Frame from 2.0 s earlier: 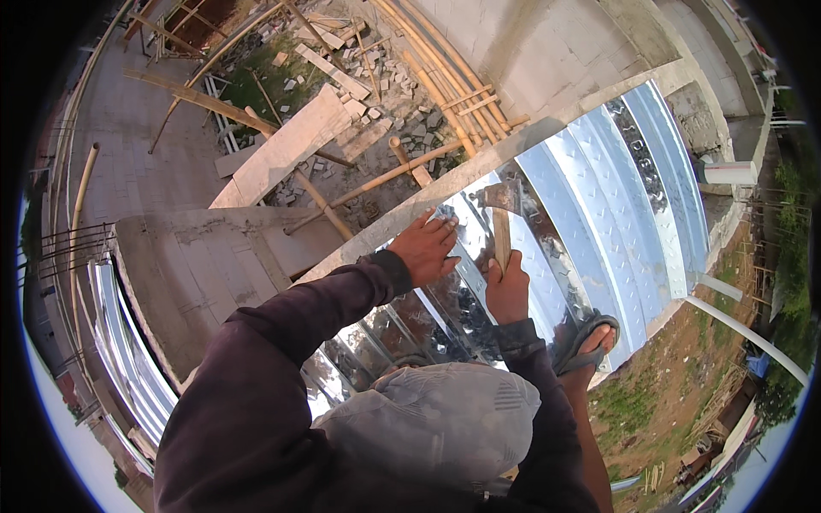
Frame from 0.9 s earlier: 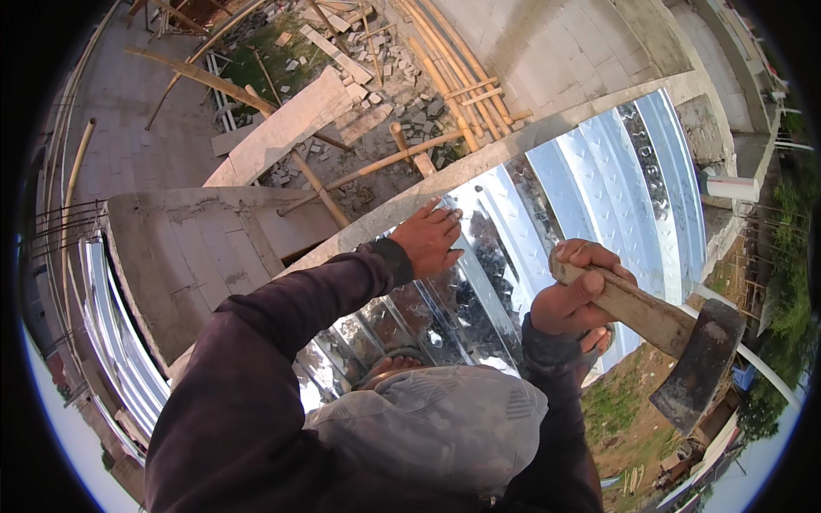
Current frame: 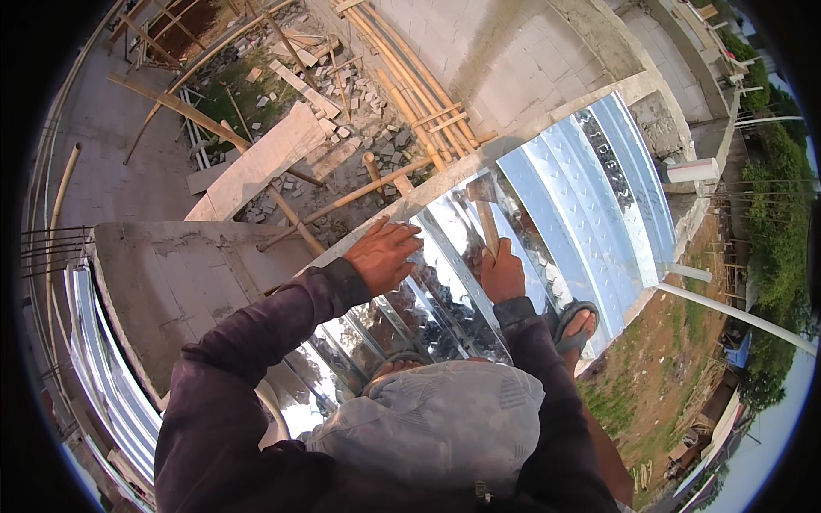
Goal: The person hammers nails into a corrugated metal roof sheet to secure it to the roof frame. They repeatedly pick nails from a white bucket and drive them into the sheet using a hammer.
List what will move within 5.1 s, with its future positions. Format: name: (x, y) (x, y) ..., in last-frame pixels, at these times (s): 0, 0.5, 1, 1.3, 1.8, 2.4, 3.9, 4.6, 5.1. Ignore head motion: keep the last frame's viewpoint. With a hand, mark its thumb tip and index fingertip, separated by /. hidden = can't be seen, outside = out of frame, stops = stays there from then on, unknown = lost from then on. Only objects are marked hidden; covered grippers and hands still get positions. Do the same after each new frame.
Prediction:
hatchet-style hammer with wooden handle: (486, 215) (530, 201) (675, 292) (667, 319) (618, 280) (611, 271) (689, 221) (662, 206) (667, 223)
white plastic bucket of nails: (267, 417) (234, 428) (222, 341) (352, 156) (572, 174) (548, 169) (565, 180) (570, 188) (257, 207)
left hand: (411, 272)/(421, 249) (248, 394)/(256, 375) (213, 243)/(221, 234) (347, 24)/(386, 1) (540, 93)/(548, 76) (515, 108)/(523, 73) (521, 121)/(525, 88) (524, 127)/(527, 97) (177, 106)/(183, 77)
right hand: (487, 252)/(499, 247) (544, 246)/(555, 236) (668, 344)/(680, 335) (656, 362)/(666, 357) (607, 303)/(605, 308) (603, 288)/(606, 285) (679, 232)/(682, 226) (656, 216)/(658, 215) (654, 230)/(663, 227)

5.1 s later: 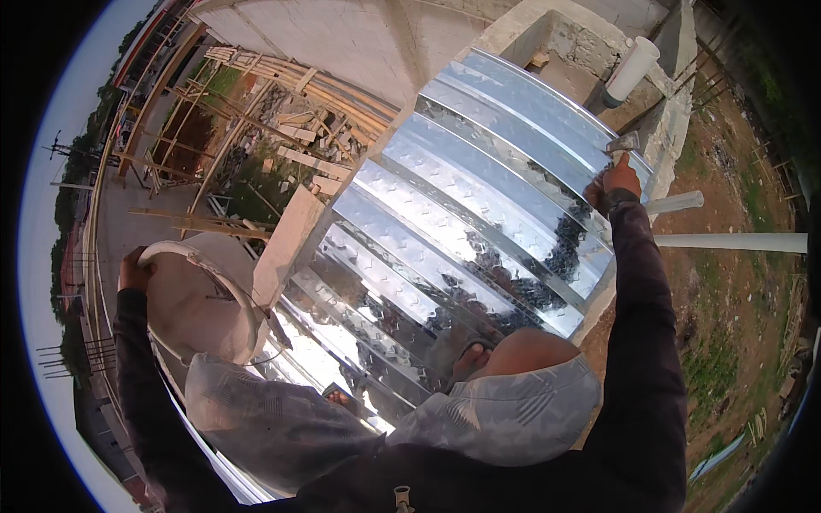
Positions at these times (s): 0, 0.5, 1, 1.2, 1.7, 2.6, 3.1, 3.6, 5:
hatchet-style hammer with wooden handle: (621, 151) (621, 160) (628, 161) (642, 161) (617, 285) (610, 320) (598, 311) (592, 307) (638, 179)
white plastic bucket of nails: (203, 305) (244, 386) (247, 387) (242, 370) hidden hidden hidden hidden hidden
left hand: (147, 266)/(143, 251) (209, 368)/(201, 354) (211, 365)/(220, 350) (213, 345)/(227, 337) (246, 305)/(256, 299) (362, 168)/(362, 180) (372, 160)/(364, 144) (551, 134)/(545, 108) (552, 155)/(551, 115)
right hand: (606, 170)/(620, 159) (616, 175)/(630, 161) (623, 178)/(638, 174) (632, 178)/(650, 180) (595, 297)/(611, 296) (584, 320)/(585, 322) (577, 314)/(578, 323) (574, 315)/(579, 321) (641, 199)/(650, 197)

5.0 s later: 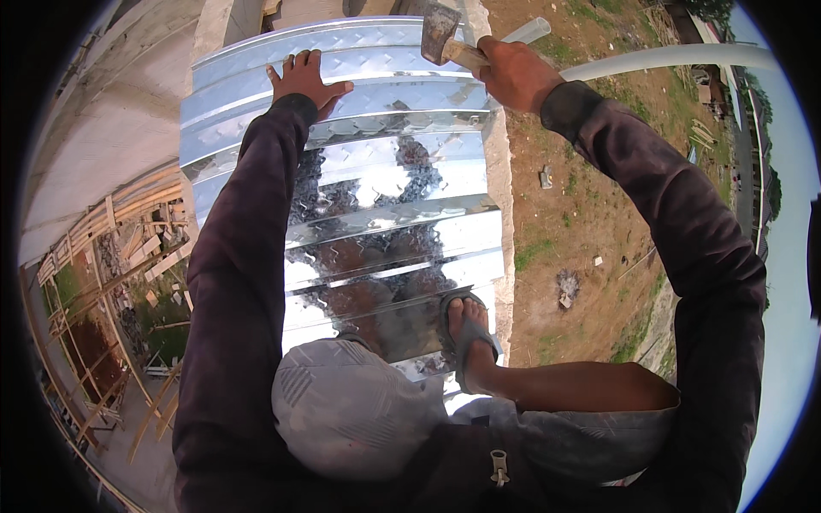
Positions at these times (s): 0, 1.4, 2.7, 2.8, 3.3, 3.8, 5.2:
hatchet-style hammer with wooden handle: (459, 50) outside (386, 32) (385, 42) (431, 81) (505, 155) (508, 191)
left hand: (346, 89)/(315, 53) (279, 91)/(250, 71) (354, 451)/(352, 450) (355, 449)/(352, 448) (361, 350)/(348, 349) (290, 426)/(287, 422) (466, 149)/(464, 150)
right hand: (477, 69)/(486, 59) outside/(397, 5) (400, 43)/(406, 33) (404, 56)/(409, 43) (441, 101)/(452, 91) (505, 181)/(512, 174) (508, 224)/(516, 208)

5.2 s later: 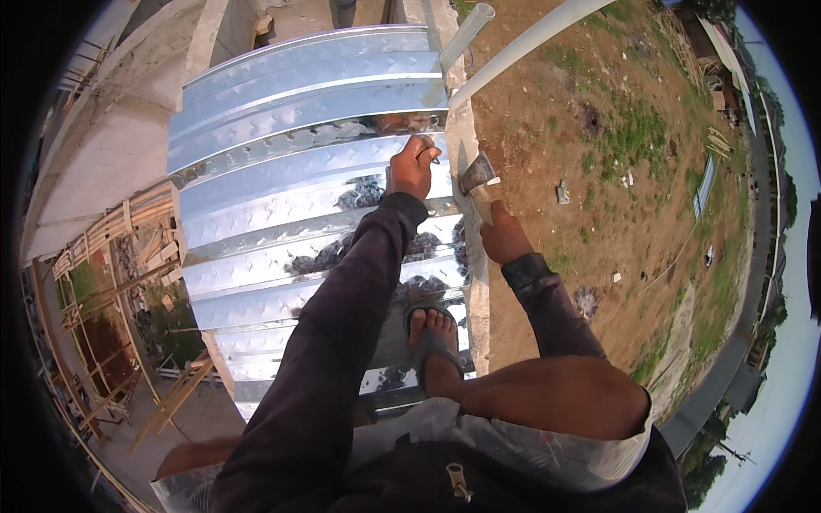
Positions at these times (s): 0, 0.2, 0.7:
hatchet-style hammer with wooden handle: (482, 191) (481, 163) (467, 146)
right hand: (482, 226)/(493, 209) (488, 197)/(496, 180) (479, 187)/(488, 178)

